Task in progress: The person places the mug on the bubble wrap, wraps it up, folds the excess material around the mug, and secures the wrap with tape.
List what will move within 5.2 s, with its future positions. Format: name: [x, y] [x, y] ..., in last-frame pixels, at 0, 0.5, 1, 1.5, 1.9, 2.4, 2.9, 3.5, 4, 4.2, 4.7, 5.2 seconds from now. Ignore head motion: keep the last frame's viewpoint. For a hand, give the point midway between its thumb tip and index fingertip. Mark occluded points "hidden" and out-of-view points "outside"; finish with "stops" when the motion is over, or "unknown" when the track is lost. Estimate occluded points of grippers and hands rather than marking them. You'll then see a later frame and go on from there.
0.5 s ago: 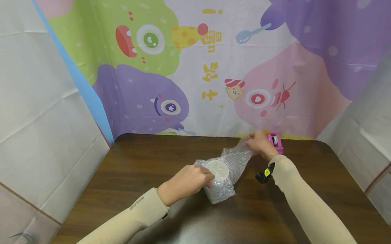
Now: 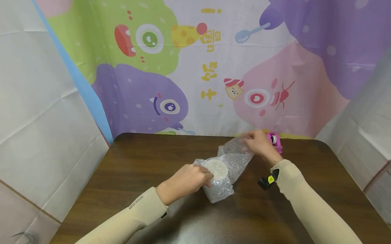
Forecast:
bubble wrap sheet: [224, 172] [224, 171] [223, 172] [221, 173] [219, 176] [218, 178] [218, 177] [218, 177] stops
right hand: [237, 138] [235, 139] [233, 142] [228, 146] [222, 151] [214, 161] [216, 154] [218, 160] [219, 165] stops

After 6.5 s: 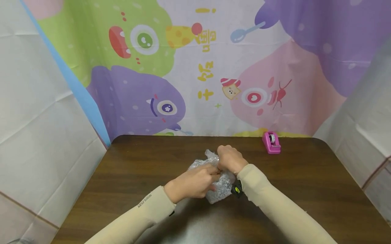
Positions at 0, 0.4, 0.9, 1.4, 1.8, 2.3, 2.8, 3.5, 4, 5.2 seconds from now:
right hand: [218, 164] [218, 164] [218, 164] [218, 165] [215, 166] [219, 156] [240, 152] [264, 144] [269, 142] [266, 146]

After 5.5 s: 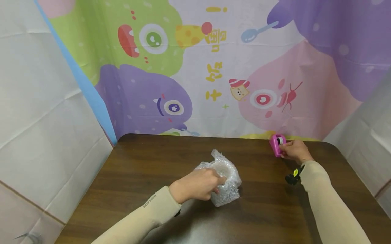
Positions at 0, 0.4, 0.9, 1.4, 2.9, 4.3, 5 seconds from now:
pink tape dispenser: [278, 145] [278, 145] [278, 145] [278, 145] [284, 145] [289, 148] [288, 146]
right hand: [273, 148] [275, 146] [274, 146] [276, 146] [280, 149] [270, 160] [281, 148]

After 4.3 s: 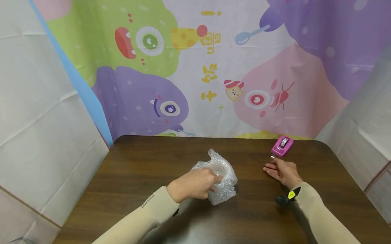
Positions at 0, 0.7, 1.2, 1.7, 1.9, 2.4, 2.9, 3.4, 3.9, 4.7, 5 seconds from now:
piece of clear tape: hidden hidden hidden hidden hidden hidden hidden hidden [275, 155] [260, 164] [254, 167]
right hand: [265, 159] [275, 147] [276, 147] [275, 152] [274, 151] [270, 147] [270, 152] [271, 152] [270, 153] [256, 155] [249, 157]

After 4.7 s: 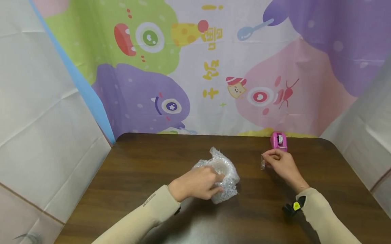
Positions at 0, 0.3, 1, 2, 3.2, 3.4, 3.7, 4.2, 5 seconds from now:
piece of clear tape: [263, 163] [257, 166] [239, 170] [231, 178] [228, 171] [227, 171] [226, 172] hidden hidden
right hand: [258, 153] [252, 156] [235, 166] [228, 172] [226, 165] [225, 165] stops

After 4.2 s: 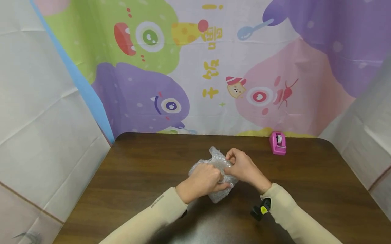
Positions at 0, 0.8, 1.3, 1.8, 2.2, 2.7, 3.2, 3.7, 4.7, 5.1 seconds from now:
bubble wrap sheet: [221, 176] [221, 175] [221, 175] [221, 176] [219, 178] [214, 180] [222, 179] [223, 180] [213, 180] [214, 180]
left hand: [219, 183] [219, 182] [219, 181] [215, 178] [211, 177] [203, 172] [216, 178] [220, 184] [198, 168] [201, 168]
right hand: [224, 163] [223, 164] [221, 160] [218, 154] [221, 159] [223, 174] [218, 158] [212, 159] [223, 172] [224, 171]

